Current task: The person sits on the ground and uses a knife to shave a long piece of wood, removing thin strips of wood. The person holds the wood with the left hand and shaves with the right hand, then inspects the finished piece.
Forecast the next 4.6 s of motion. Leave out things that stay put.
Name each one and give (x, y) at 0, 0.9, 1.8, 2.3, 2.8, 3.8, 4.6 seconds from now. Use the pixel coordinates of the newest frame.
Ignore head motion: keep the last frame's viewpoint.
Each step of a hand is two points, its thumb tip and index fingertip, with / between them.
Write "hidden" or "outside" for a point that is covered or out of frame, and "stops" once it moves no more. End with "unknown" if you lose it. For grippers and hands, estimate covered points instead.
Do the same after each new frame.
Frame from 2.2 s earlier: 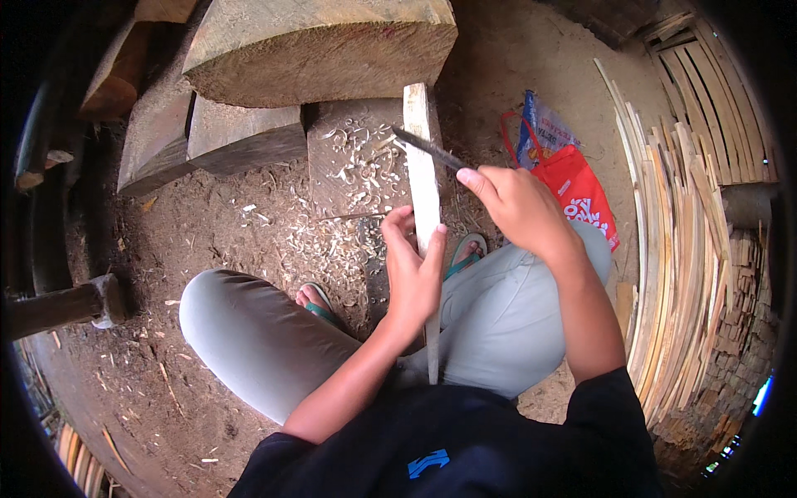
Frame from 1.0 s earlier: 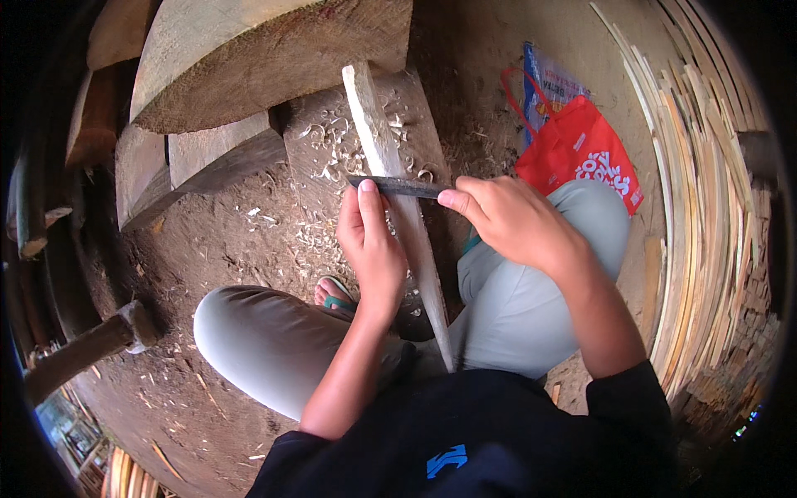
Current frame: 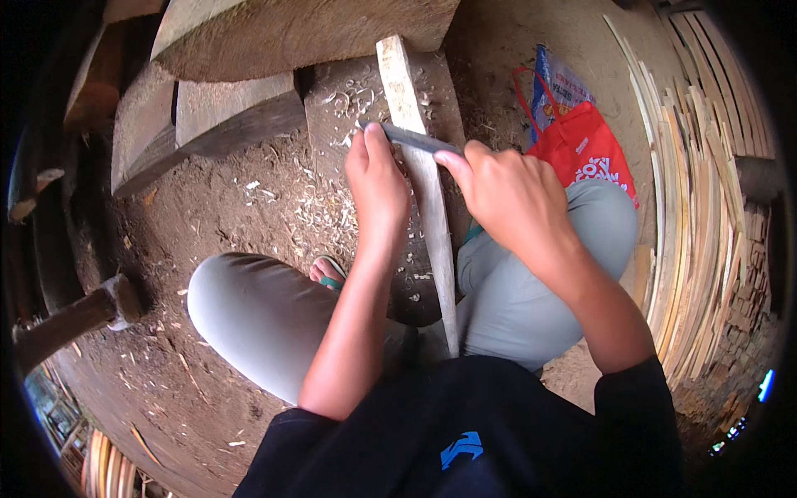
knife with dark blade and wooden handle: (442, 149) (446, 131) (485, 154) (451, 125) (479, 152) (463, 129) (457, 97)
left hand: (377, 131)/(396, 150) (378, 118)/(401, 134) (454, 202)/(442, 197) (458, 204)/(444, 196) (456, 203)/(443, 196) stops
right hand: (452, 163)/(484, 177) (455, 147)/(495, 157) (484, 160)/(520, 170) (468, 143)/(502, 156) (474, 155)/(504, 168) (467, 134)/(501, 143) (465, 105)/(496, 115)

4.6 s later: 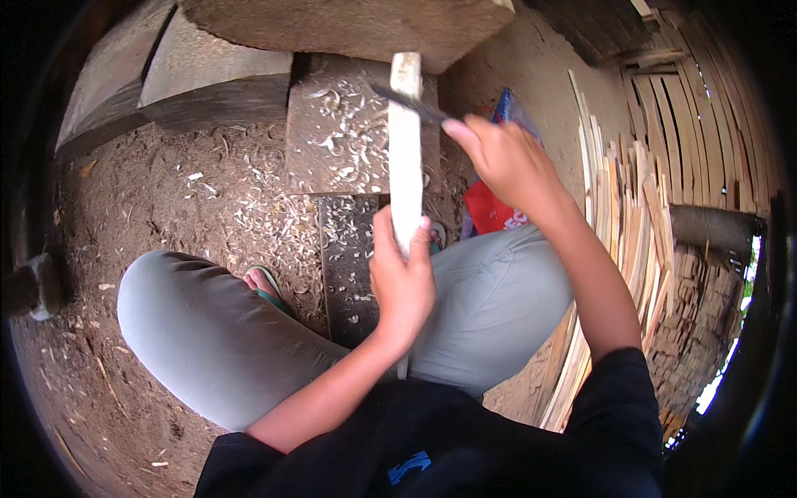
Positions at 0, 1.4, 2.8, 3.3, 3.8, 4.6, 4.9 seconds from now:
knife with dark blade and wooden handle: (442, 120) (440, 106) (452, 149) (436, 114) (438, 100) (450, 86) (467, 88)
right hand: (452, 129)/(473, 144) (450, 105)/(468, 121) (448, 150)/(474, 160) (446, 120)/(468, 133) (443, 107)/(465, 126) (450, 93)/(470, 110) (469, 96)/(480, 110)

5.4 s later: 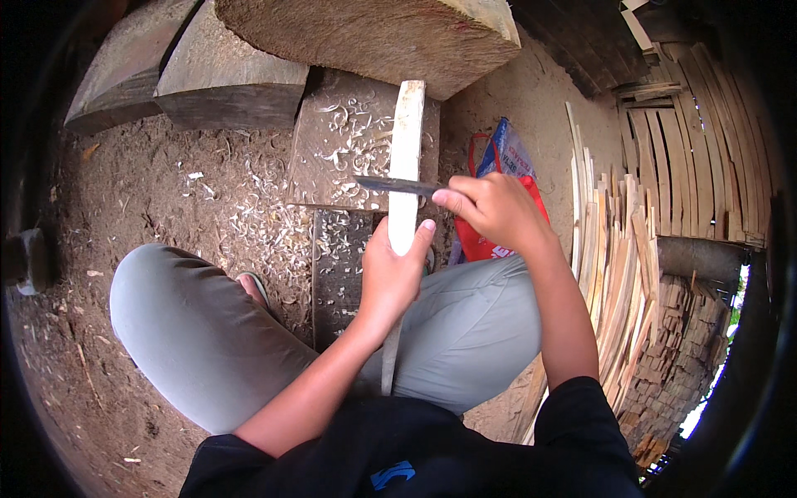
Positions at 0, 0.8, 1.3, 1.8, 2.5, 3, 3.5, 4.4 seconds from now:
knife with dark blade and wooden handle: (435, 190) (462, 147) (445, 184) (439, 183) (442, 175) (426, 152) (420, 160) (435, 158)
left hand: (430, 236)/(418, 239) (419, 234)/(410, 230) (411, 217)/(411, 224) (418, 219)/(407, 208) (412, 218)/(406, 219) stops
right hand: (444, 191)/(468, 201) (466, 151)/(482, 169) (454, 188)/(475, 203) (441, 181)/(463, 192) (443, 174)/(456, 184) (436, 162)/(447, 180) (433, 164)/(444, 181) (440, 166)/(449, 182)

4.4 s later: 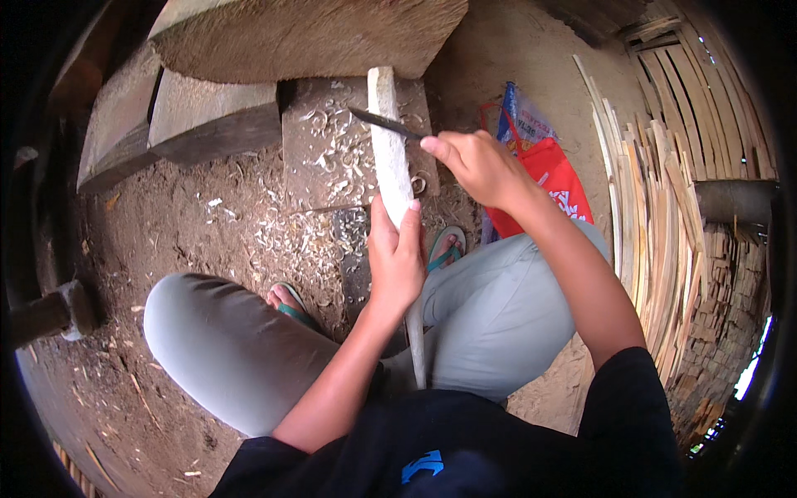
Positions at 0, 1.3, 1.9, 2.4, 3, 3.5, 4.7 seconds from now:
knife with dark blade and wooden handle: (422, 138) (401, 122) (393, 101) (418, 126) (416, 119) (406, 101) (433, 106)
left hand: (412, 202)/(406, 204) (407, 201)/(398, 202) (408, 203)/(400, 205) (410, 206)/(404, 209) (407, 204)/(400, 204) (407, 203)/(402, 205) (434, 211)/(424, 210)
right hand: (426, 145)/(446, 159) (411, 128)/(425, 140) (406, 115)/(421, 135) (423, 127)/(446, 145) (415, 118)/(426, 136) (417, 111)/(433, 132) (414, 139)/(455, 141)

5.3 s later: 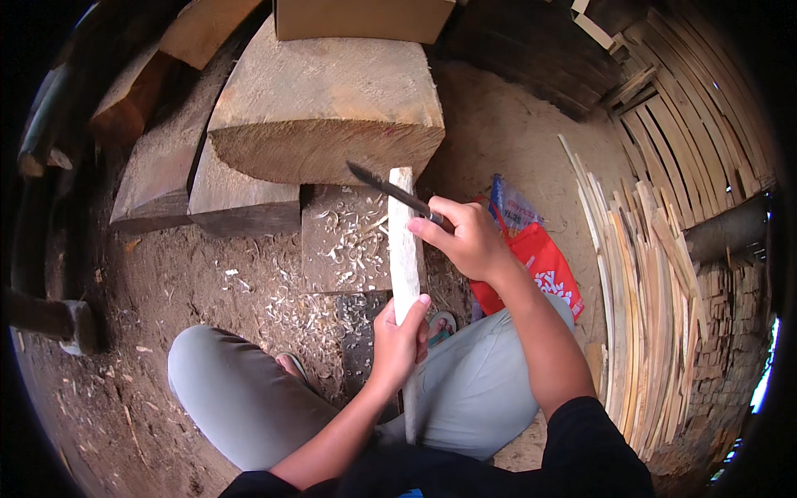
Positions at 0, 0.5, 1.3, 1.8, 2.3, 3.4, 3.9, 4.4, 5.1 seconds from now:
knife with dark blade and wooden handle: (426, 212) (423, 256) (406, 235) (410, 222) (412, 211) (404, 280) (413, 279) (404, 254) (394, 215)
left hand: (423, 298)/(421, 311) (413, 296)/(404, 293) (413, 296)/(404, 291) (413, 295)/(407, 294) (411, 301)/(409, 301) (414, 302)/(410, 292) (411, 306)/(408, 290) (410, 309)/(405, 291) (410, 309)/(405, 298)
right hand: (413, 223)/(435, 232) (421, 258)/(449, 265) (412, 239)/(435, 252) (412, 227)/(438, 242) (413, 219)/(437, 231) (407, 287)/(434, 294) (415, 286)/(440, 293) (411, 263)/(431, 275) (405, 231)/(422, 249)

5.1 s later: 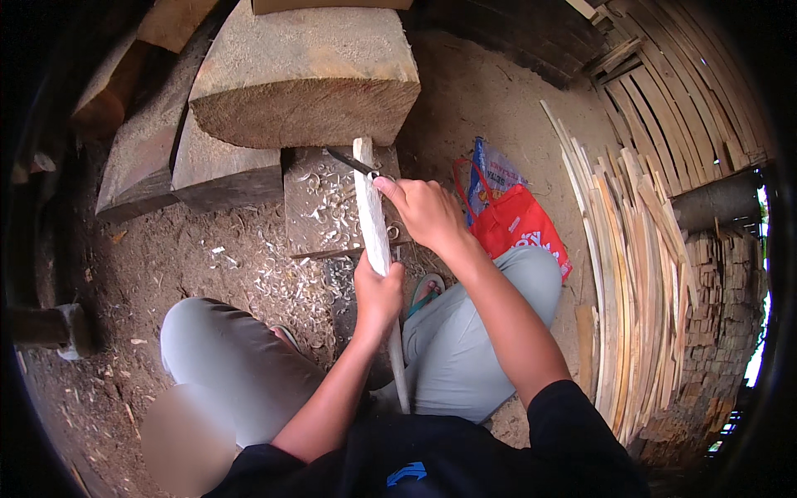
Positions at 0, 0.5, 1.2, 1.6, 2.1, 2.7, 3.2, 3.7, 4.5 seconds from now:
long pale tapered wooden stick: (379, 260) (376, 262) (379, 262) (377, 263) (383, 256) (418, 250) (438, 252) (428, 253) (419, 252)
knife with dark blade and wooden handle: (374, 174) (401, 179) (449, 125) (419, 121) (503, 142) (471, 156) (506, 114) (484, 129) (470, 142)
left hand: (395, 268)/(389, 258) (396, 267)/(391, 263) (398, 265)/(393, 264) (397, 265)/(391, 263) (383, 256)/(400, 259) (393, 256)/(431, 295) (417, 262)/(446, 304) (420, 266)/(443, 284) (414, 264)/(430, 283)
right hand: (385, 188)/(403, 206) (409, 182)/(428, 204) (440, 139)/(442, 138) (417, 131)/(409, 132) (490, 149)/(483, 158) (414, 178)/(449, 172) (452, 115)/(482, 125) (432, 145)/(463, 142) (426, 174)/(450, 154)

